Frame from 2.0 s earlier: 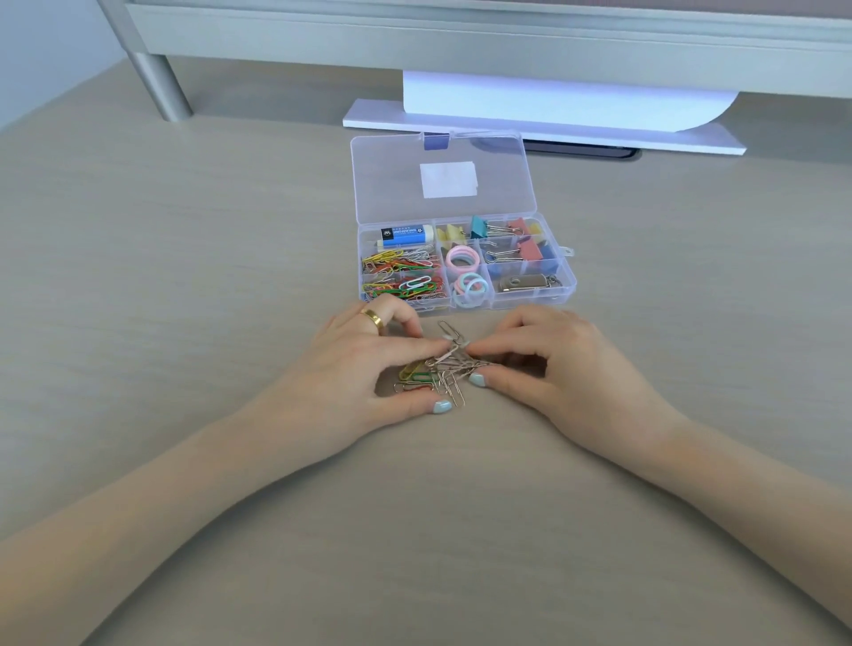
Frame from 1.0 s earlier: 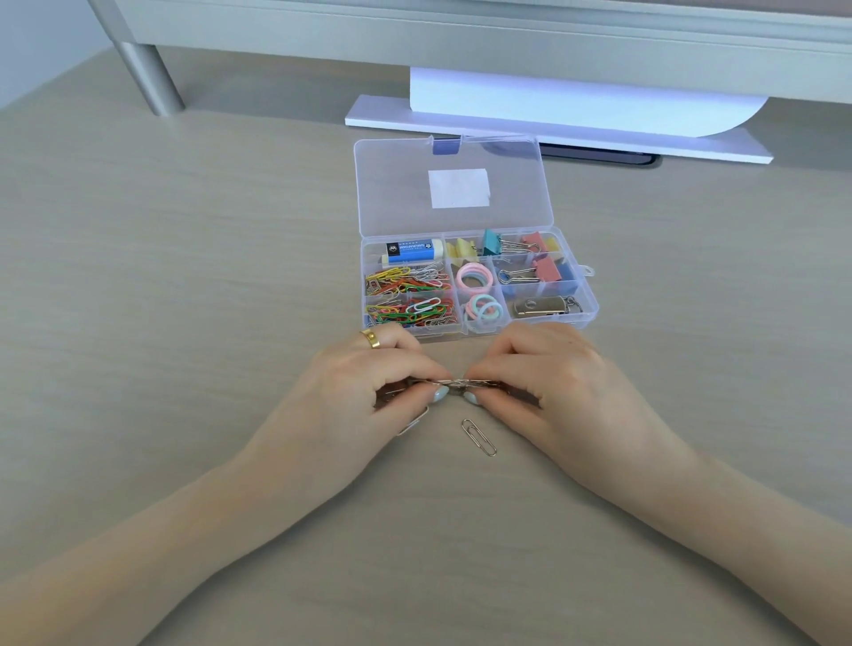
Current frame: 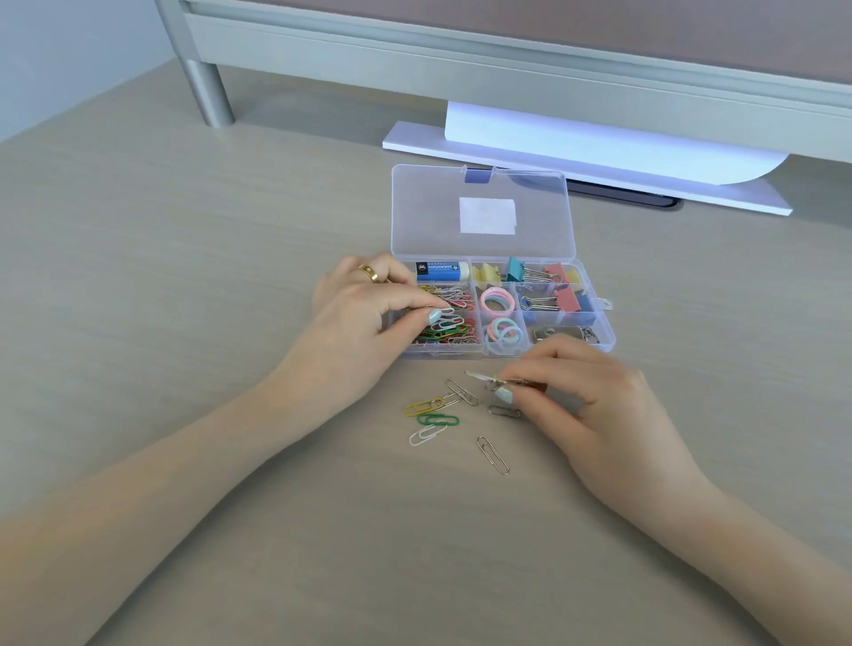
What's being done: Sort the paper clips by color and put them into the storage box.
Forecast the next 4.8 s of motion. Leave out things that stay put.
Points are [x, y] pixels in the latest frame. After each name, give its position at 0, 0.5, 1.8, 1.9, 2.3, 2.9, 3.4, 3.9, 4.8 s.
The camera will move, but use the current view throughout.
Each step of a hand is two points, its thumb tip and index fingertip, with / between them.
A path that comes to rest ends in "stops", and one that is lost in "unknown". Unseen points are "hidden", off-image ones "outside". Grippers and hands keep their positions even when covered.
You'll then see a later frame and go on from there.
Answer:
bunch of silver paper clips: [502, 382] [453, 319] [440, 297] stops
green and yellow paper clips: [433, 414] [433, 414] [433, 414] [433, 414] [433, 414] [448, 420] [445, 410] [439, 387] [420, 320]
small bunch of silver paper clips: [505, 412] [505, 412] [505, 412] [505, 412] [505, 412] [472, 430] [466, 413] [455, 410] [472, 374]
left hand: [436, 304]/[449, 302] [393, 312]/[422, 293] [412, 331]/[425, 339] [412, 329]/[424, 334] [414, 359]/[419, 367] [444, 415]/[451, 408] [439, 403]/[446, 410] [431, 385]/[443, 388] [409, 304]/[427, 300]
right hand: [503, 383]/[492, 389] [450, 318]/[436, 321] [461, 290]/[437, 290] [471, 299]/[446, 298] [487, 426]/[479, 379] [475, 430]/[475, 431] [468, 416]/[450, 393] [476, 393]/[472, 408] [484, 367]/[483, 377]

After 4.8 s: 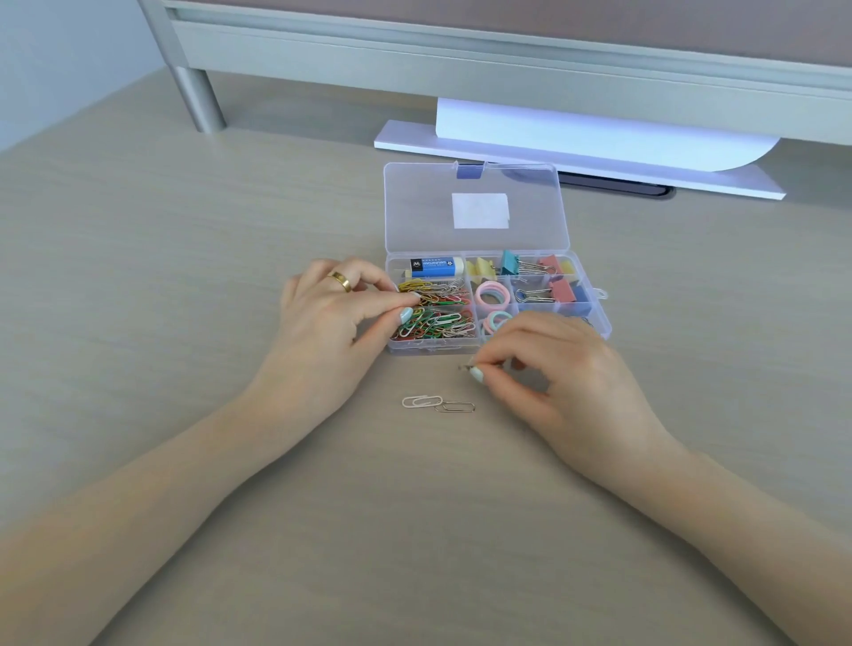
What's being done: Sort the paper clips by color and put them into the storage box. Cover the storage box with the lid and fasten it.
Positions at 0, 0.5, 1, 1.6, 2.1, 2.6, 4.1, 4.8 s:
clear storage box lid with blue latch: [475, 208] [475, 208] [475, 208] [475, 208] [475, 208] [475, 208] [475, 208] [479, 230]
small bunch of silver paper clips: [470, 368] [420, 275] [433, 292] stops
white paper clip: [422, 401] [422, 401] [422, 401] [431, 401] [432, 382] [416, 315] [434, 324] [434, 324]
left hand: [405, 300]/[423, 296] [399, 307]/[418, 298] [390, 320]/[415, 308] [425, 391]/[431, 402] [428, 376]/[427, 383] [404, 315]/[424, 310] [454, 336]/[444, 267] [452, 349]/[370, 179]
right hand: [481, 360]/[480, 370] [432, 269]/[426, 280] [463, 283]/[441, 281] [458, 406]/[453, 397] [454, 386]/[468, 408] [457, 391]/[463, 396] [554, 211]/[543, 184] [506, 225]/[504, 202]

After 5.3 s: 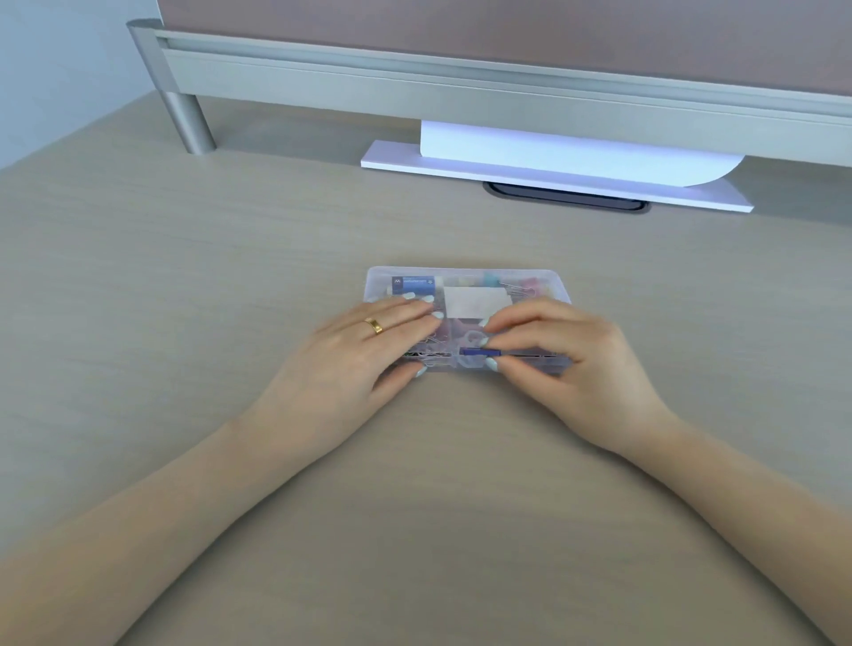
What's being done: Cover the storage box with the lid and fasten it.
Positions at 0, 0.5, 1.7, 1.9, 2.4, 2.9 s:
clear storage box lid with blue latch: [469, 308] [481, 323] [482, 322] [481, 323] [479, 322] [482, 311]
left hand: [422, 355]/[431, 311] [438, 375]/[441, 340] [474, 386]/[479, 325] [475, 384]/[477, 326] [423, 379]/[425, 281] [434, 355]/[425, 271]
right hand: [501, 347]/[481, 346] [496, 379]/[494, 373] [486, 384]/[473, 314] [485, 382]/[472, 316] [494, 374]/[479, 355] [519, 335]/[499, 337]

